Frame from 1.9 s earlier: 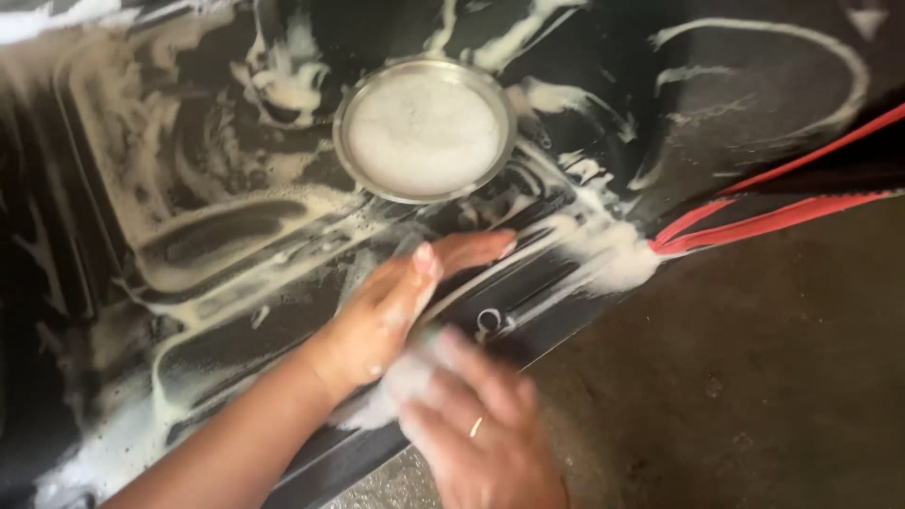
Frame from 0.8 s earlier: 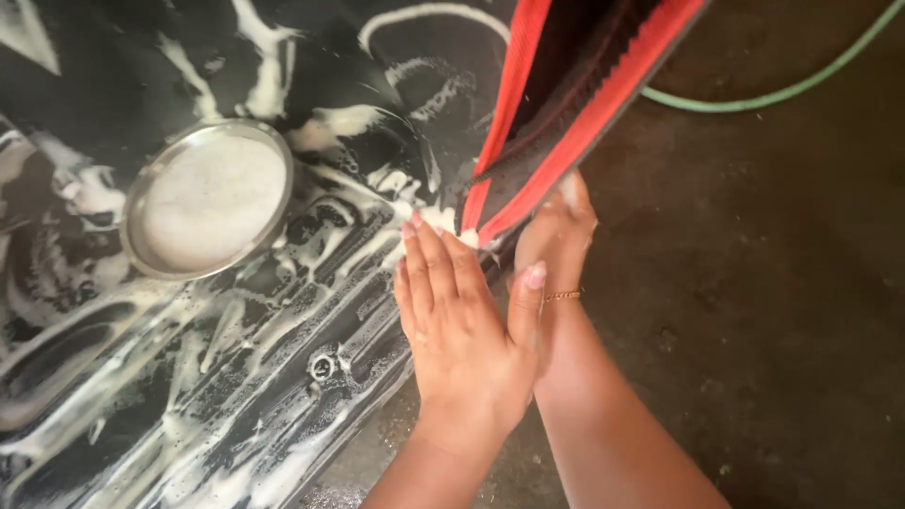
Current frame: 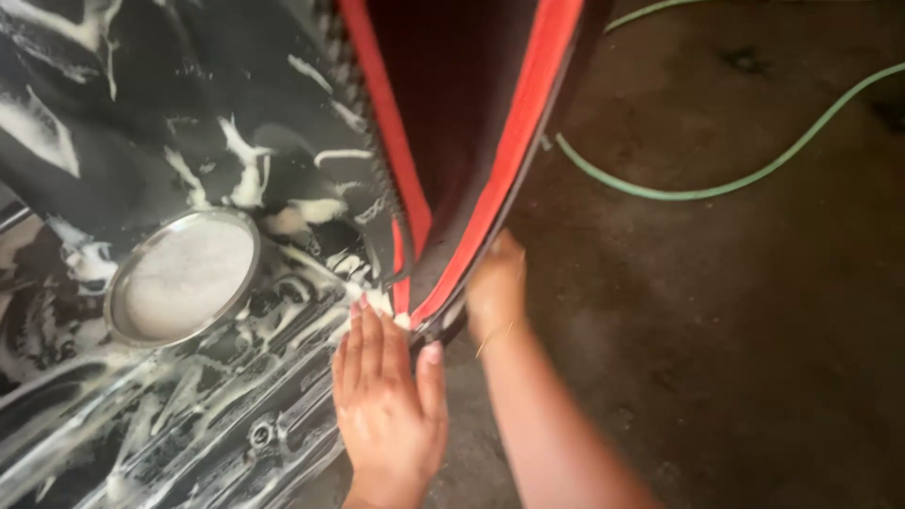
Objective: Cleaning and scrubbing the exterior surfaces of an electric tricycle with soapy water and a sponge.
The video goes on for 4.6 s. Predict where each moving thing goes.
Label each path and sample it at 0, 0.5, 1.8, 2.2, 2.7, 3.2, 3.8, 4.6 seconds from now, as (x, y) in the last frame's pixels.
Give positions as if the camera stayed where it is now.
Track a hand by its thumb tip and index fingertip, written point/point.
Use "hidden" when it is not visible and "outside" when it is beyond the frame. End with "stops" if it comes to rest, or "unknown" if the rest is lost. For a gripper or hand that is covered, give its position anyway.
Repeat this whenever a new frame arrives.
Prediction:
soapy yellow-green sponge: (459, 294) (477, 283) (177, 474) outside outside outside outside outside
left hand: (432, 345)/(386, 308) (424, 349)/(383, 315) (71, 474)/(126, 412) (2, 462)/outside outside outside outside outside
right hand: (478, 242)/(467, 223) (485, 249)/(493, 216) outside/(135, 504) outside outside outside outside (19, 477)/outside

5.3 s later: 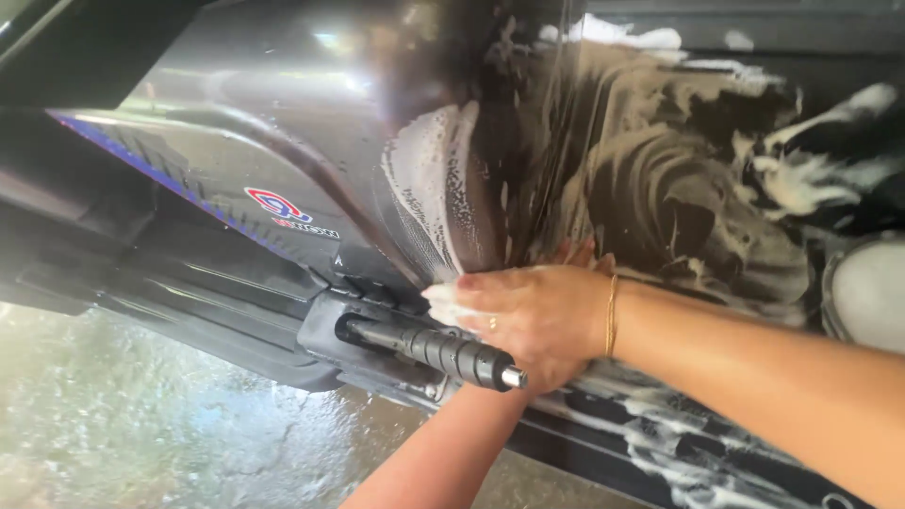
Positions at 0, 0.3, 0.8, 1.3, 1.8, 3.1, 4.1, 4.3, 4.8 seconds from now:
soapy yellow-green sponge: (455, 303) (390, 228) (421, 248) (432, 226) (306, 144) (295, 246) (323, 165) (296, 163) (342, 203)
left hand: (593, 311)/(586, 283) (593, 308)/(583, 273) (600, 306)/(585, 272) (641, 324)/(609, 278) (653, 341)/(607, 258) (649, 322)/(628, 275) (653, 344)/(635, 274) (654, 349)/(634, 275) (623, 337)/(605, 324)
right hand: (508, 371)/(450, 322) (436, 246)/(403, 245) (477, 247)/(417, 264) (477, 253)/(441, 241) (377, 207)/(321, 169) (339, 261)/(327, 246) (389, 213)/(333, 197) (379, 227)/(317, 204) (420, 242)/(360, 224)

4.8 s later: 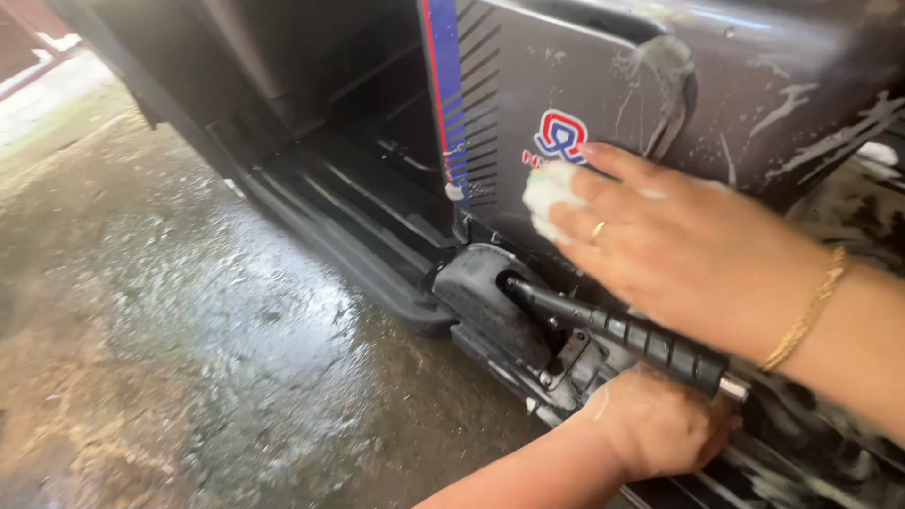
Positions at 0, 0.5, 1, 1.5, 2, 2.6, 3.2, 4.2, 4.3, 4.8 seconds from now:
soapy yellow-green sponge: (557, 198) (541, 322) (536, 269) (544, 263) (505, 235) (511, 257) (501, 235) (540, 313) (528, 313) (532, 311)
left hand: (728, 432)/(705, 411) (496, 378)/(489, 277) (494, 283)/(519, 230) (537, 285)/(544, 239) (499, 261)/(506, 240) (495, 259)/(500, 242) (492, 251)/(495, 233) (485, 371)/(523, 333) (456, 333)/(491, 295) (427, 277)/(425, 241)
right hand: (610, 259)/(563, 222) (567, 374)/(553, 289) (604, 435)/(602, 413) (641, 350)/(647, 327) (595, 322)/(597, 322) (593, 336)/(593, 335) (615, 355)/(615, 328) (556, 389)/(529, 353) (549, 379)/(529, 336) (579, 394)/(536, 346)

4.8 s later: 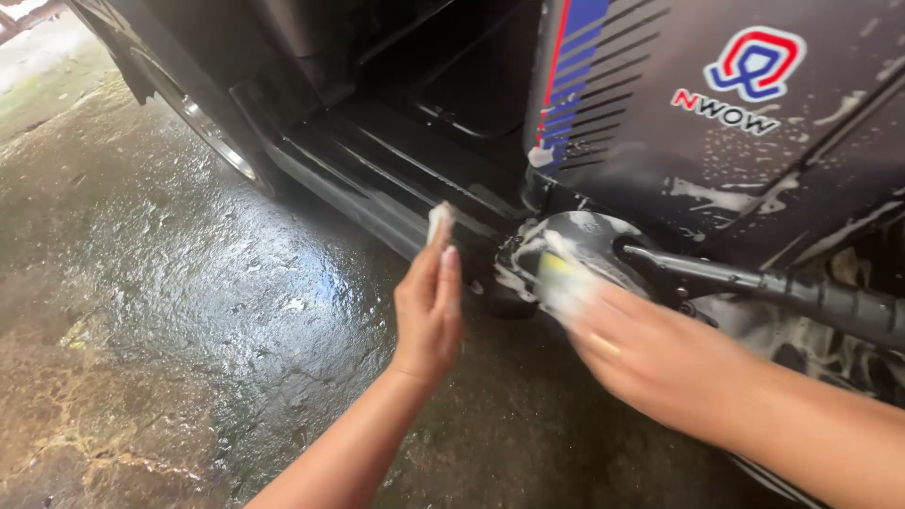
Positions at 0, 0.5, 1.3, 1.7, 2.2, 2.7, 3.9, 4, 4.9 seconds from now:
soapy yellow-green sponge: (567, 284) (517, 257) (590, 315) (640, 332) (614, 369) (579, 354) (393, 240) (388, 224) (416, 239)
left hand: (454, 255)/(448, 218) (450, 254)/(451, 224) (428, 245)/(435, 218) (421, 242)/(429, 215) (453, 242)/(462, 214) (423, 252)/(434, 226) (392, 275)/(390, 238) (382, 272)/(369, 237) (455, 273)/(426, 221)
right hand: (624, 365)/(574, 319) (543, 326)/(519, 288) (658, 394)/(597, 343) (691, 407)/(633, 350) (668, 427)/(603, 382) (627, 411)/(576, 367) (416, 282)/(388, 253) (402, 267)/(384, 232) (484, 336)/(468, 301)

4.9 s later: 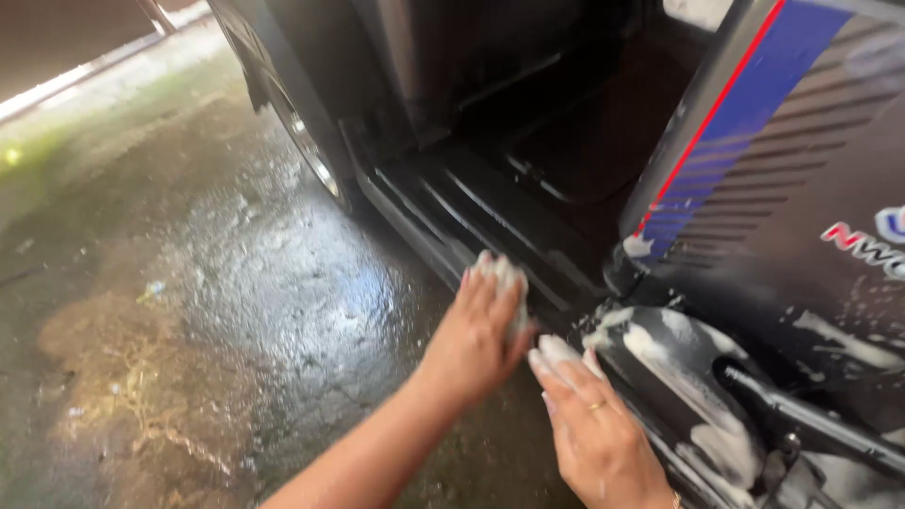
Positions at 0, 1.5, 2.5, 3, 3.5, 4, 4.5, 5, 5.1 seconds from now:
soapy yellow-green sponge: (502, 287) (574, 316) (542, 272) (497, 231) (526, 263) (554, 289) (596, 306) (624, 319) (557, 250)
left hand: (532, 327)/(516, 272) (545, 343)/(570, 318) (510, 302)/(530, 285) (488, 255)/(510, 224) (530, 297)/(540, 261) (554, 321)/(561, 281) (552, 330)/(579, 296) (590, 338)/(625, 311) (532, 288)/(564, 255)
right hand: (557, 396)/(549, 358) (587, 448)/(566, 428) (647, 471)/(622, 447) unknown

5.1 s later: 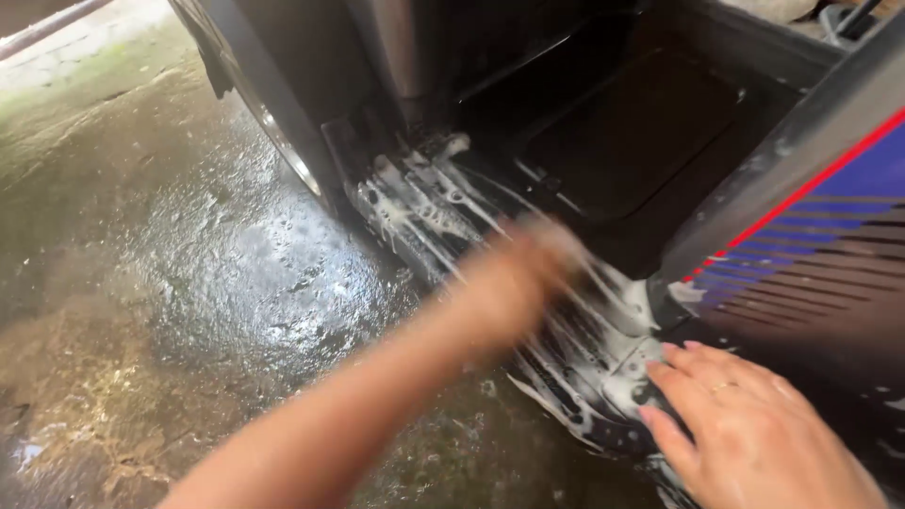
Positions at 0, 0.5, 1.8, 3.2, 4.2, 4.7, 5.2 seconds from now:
soapy yellow-green sponge: (549, 246) (582, 297) (374, 202) (442, 287) (574, 285) (546, 191) (524, 164)
left hand: (523, 287)/(556, 250) (535, 318)/(580, 286) (390, 198)/(359, 199) (421, 272)/(438, 274) (593, 334)/(603, 282) (553, 231)/(557, 200) (540, 210)/(536, 184)
right hand: (654, 414)/(663, 366) (672, 423)/(675, 375) (670, 407)/(674, 377) (648, 400)/(659, 376) (673, 407)/(680, 367) (695, 414)/(707, 378) (685, 420)/(685, 378)

